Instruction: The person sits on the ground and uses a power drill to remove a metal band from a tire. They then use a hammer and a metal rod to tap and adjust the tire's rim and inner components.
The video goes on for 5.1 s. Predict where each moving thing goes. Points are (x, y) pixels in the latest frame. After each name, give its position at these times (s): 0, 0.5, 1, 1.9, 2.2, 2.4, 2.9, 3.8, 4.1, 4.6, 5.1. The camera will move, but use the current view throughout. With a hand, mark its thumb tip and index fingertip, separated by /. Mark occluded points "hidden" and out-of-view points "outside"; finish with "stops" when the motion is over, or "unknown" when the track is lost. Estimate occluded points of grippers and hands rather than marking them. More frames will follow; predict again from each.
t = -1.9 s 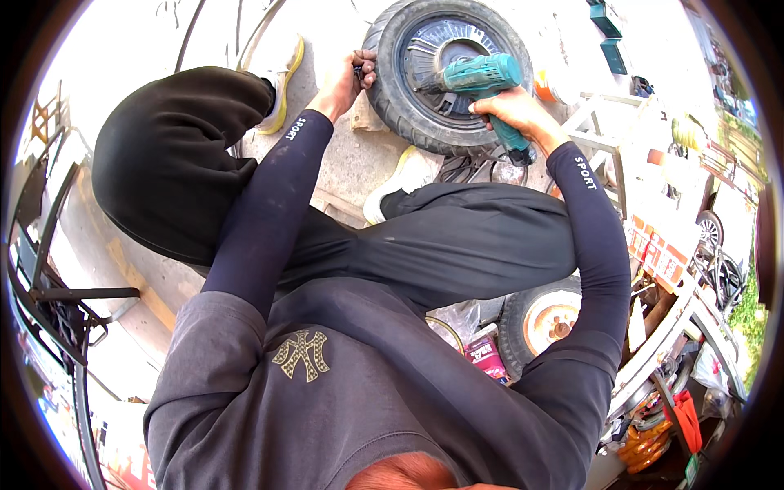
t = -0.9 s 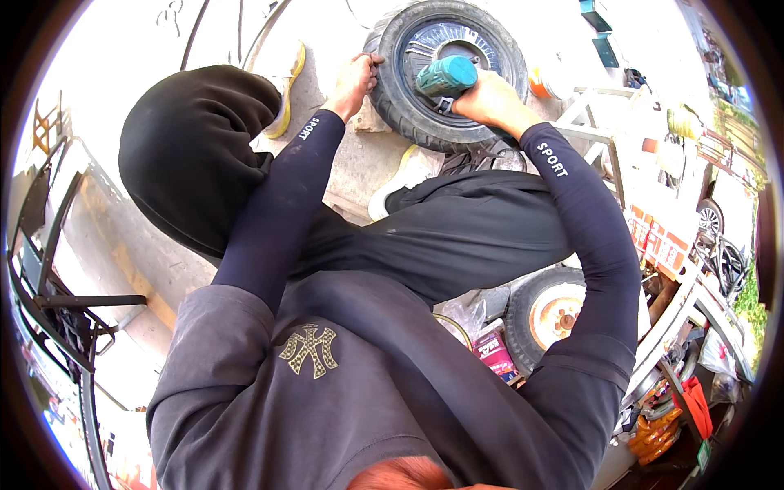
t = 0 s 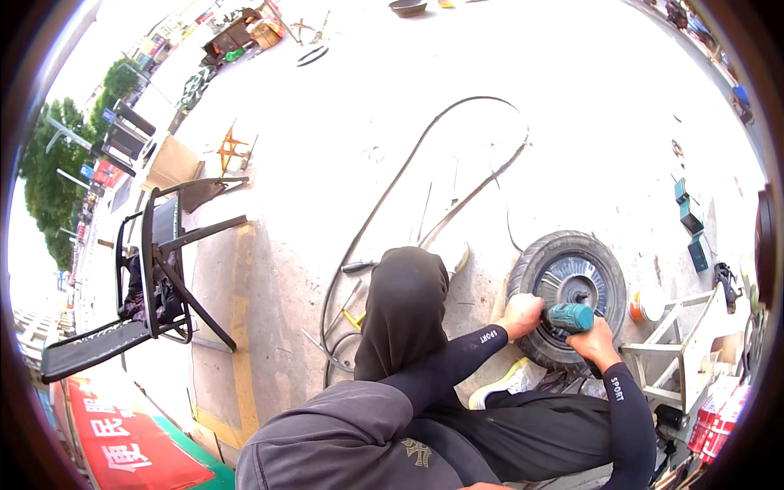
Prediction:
teal cordless drill: (572, 320) (573, 318) (591, 340) (594, 337) (571, 334) (571, 326) (572, 332) (568, 333) (567, 329) (582, 327) (587, 327)
left hand: (537, 317)/(533, 313) (535, 311)/(532, 308) (523, 274)/(521, 288) (522, 270)/(517, 288) (521, 282)/(525, 293) (527, 286)/(534, 290) (537, 324)/(540, 320) (538, 327)/(533, 325) (541, 327)/(536, 322) (539, 326)/(541, 320) (544, 331)/(542, 325)
right hand: (572, 338)/(574, 322) (572, 339)/(578, 322) (576, 358)/(582, 354) (579, 355)/(583, 352) (580, 352)/(583, 345) (576, 345)/(581, 339) (574, 350)/(582, 342) (571, 353)/(580, 346) (570, 350)/(577, 341) (576, 351)/(585, 339) (579, 352)/(583, 348)

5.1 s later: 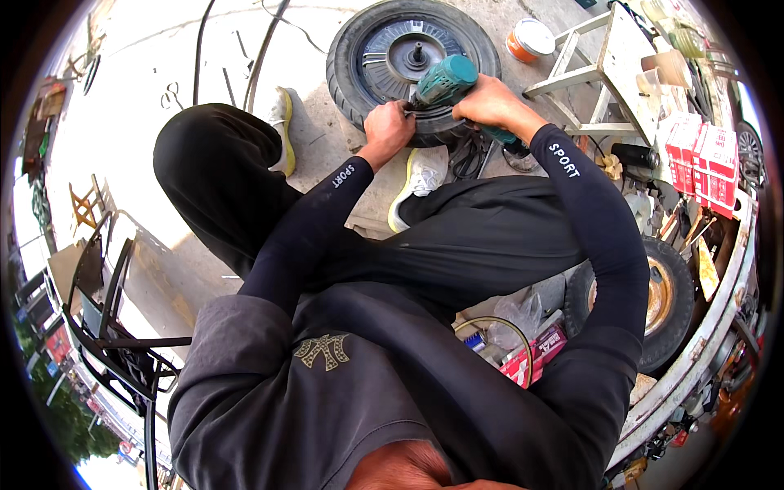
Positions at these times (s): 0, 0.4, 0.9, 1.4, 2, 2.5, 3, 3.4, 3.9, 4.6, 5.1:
teal cordless drill: (451, 83) (482, 82) (522, 87) (505, 90) (453, 99) (468, 90) (493, 82) (505, 82) (533, 90) (521, 83) (487, 64)
left hand: (413, 114)/(408, 109) (421, 108)/(409, 103) (369, 75)/(374, 86) (376, 67)/(378, 87) (364, 82)/(372, 87) (372, 87)/(383, 83) (425, 111)/(422, 106) (441, 110)/(440, 93) (440, 107)/(445, 100) stops
right hand: (457, 112)/(464, 107) (473, 111)/(474, 109) (508, 111)/(510, 110) (497, 115)/(500, 112) (476, 111)/(477, 101) (483, 108)/(490, 96) (494, 105)/(503, 101) (498, 108)/(504, 107) (519, 109)/(522, 109) (507, 101)/(510, 102) (501, 85)/(504, 79)

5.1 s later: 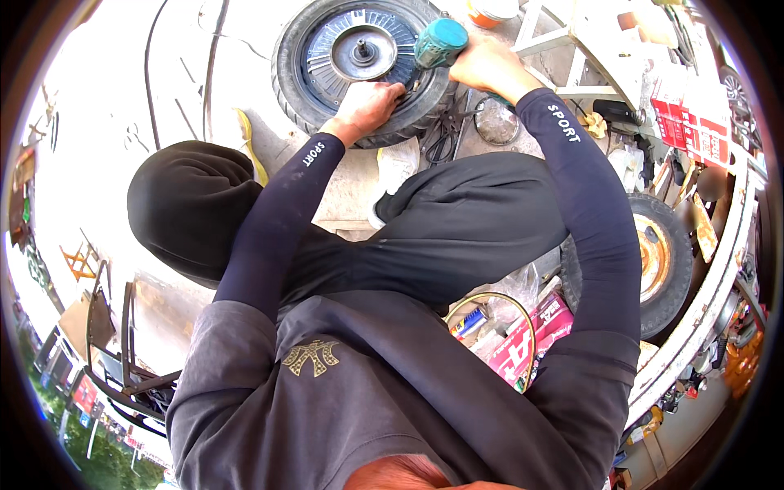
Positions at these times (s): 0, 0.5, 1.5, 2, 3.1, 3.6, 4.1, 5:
teal cordless drill: (443, 45) (471, 45) (493, 37) (477, 31) (450, 28) (469, 21) (476, 23) (456, 19)
left hand: (399, 99)/(401, 94) (421, 83)/(413, 68) (419, 67)/(415, 68) (374, 82)/(381, 98) (376, 98)/(393, 94) (395, 22)/(388, 24) (413, 33)/(405, 30) (411, 35)/(406, 30)
right hand: (462, 67)/(465, 58) (472, 72)/(480, 70) (479, 62)/(485, 61) (465, 53)/(468, 55) (460, 46)/(466, 31) (466, 44)/(475, 44) (467, 46)/(477, 51) (470, 30)/(475, 21)

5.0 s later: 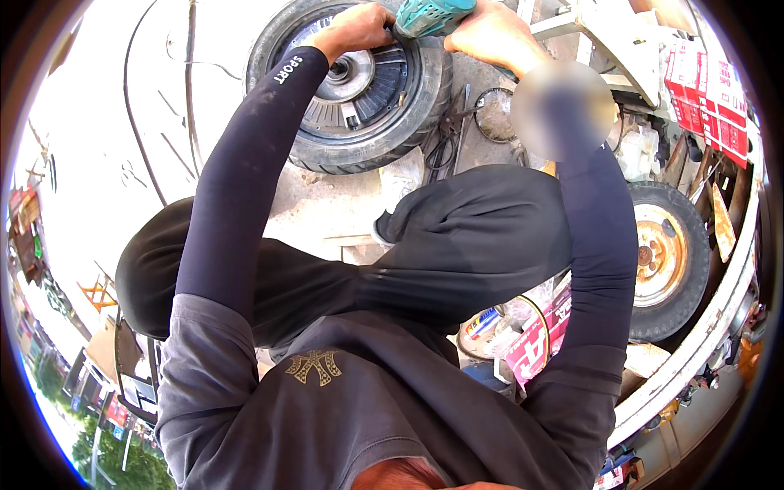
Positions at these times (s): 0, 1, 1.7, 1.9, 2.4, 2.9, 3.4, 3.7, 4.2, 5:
teal cordless drill: (435, 16) (474, 120) (478, 87) (475, 85) (474, 82) (466, 78) (467, 77) (461, 75) (467, 79) (463, 96)
left hand: (391, 35)/(385, 30) (350, 118)/(358, 137) (384, 129)/(387, 121) (386, 126)/(388, 119) (388, 127)/(388, 117) (390, 123)/(391, 110) (390, 123)/(390, 108) (389, 122)/(389, 108) (390, 124)/(389, 112) (383, 119)/(386, 108)
right hand: (453, 28)/(458, 15) (459, 154)/(460, 134) (465, 125)/(474, 127) (464, 123)/(471, 124) (465, 118)/(470, 114) (459, 117)/(465, 112) (459, 117)/(463, 112) (454, 115)/(457, 110) (463, 115)/(461, 107) (457, 132)/(455, 118)

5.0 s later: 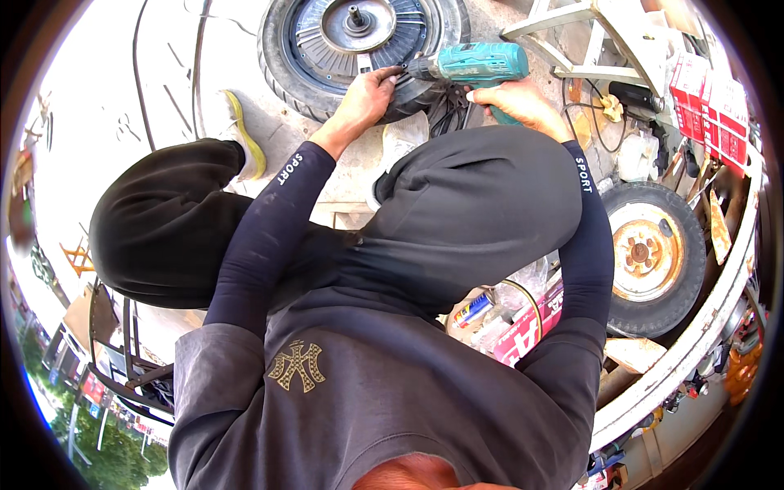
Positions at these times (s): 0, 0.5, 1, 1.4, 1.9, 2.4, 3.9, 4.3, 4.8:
teal cordless drill: (479, 67) (499, 116) (493, 193) (467, 199) (481, 186) stops
wooden-handled ball-peen hammer: hidden (515, 235) (515, 235) (515, 235) (506, 231) (531, 250) outside stops
thin metal driver bit: (399, 70) (353, 43) (274, 9) outside hidden hidden (301, 42) (300, 38) (302, 35)
left hand: (397, 78)/(401, 70) (390, 76)/(388, 76) (318, 2)/(323, 14) outside (212, 33)/(231, 27) (265, 50)/(278, 47) (311, 45)/(297, 45) stops
right hand: (472, 95)/(470, 84) (476, 135)/(469, 119) (469, 198)/(475, 188) (467, 218)/(484, 207) (496, 230)/(496, 237) (530, 251)/(519, 259) outside/(394, 19) stops

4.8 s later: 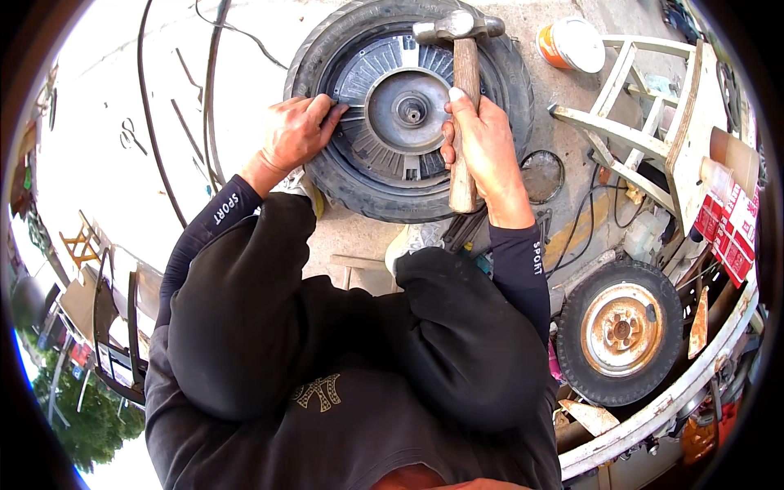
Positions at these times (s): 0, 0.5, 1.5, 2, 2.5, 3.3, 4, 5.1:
wooden-handled ball-peen hammer: (466, 82) (464, 85) (462, 81) (461, 87) (461, 100) (458, 108) (479, 86) (474, 89)
left hand: (340, 117)/(325, 121) (343, 111)/(322, 119) (345, 111)/(322, 120) (348, 114)/(322, 121) (349, 112)/(326, 118) (349, 109)/(323, 115) (352, 110)/(324, 115) (355, 113)/(327, 119)
right hand: (457, 97)/(448, 119) (454, 100)/(448, 120) (455, 92)/(448, 117) (456, 95)/(448, 117) (460, 94)/(454, 116) (453, 78)/(447, 103) (459, 74)/(456, 96) (459, 71)/(457, 98)

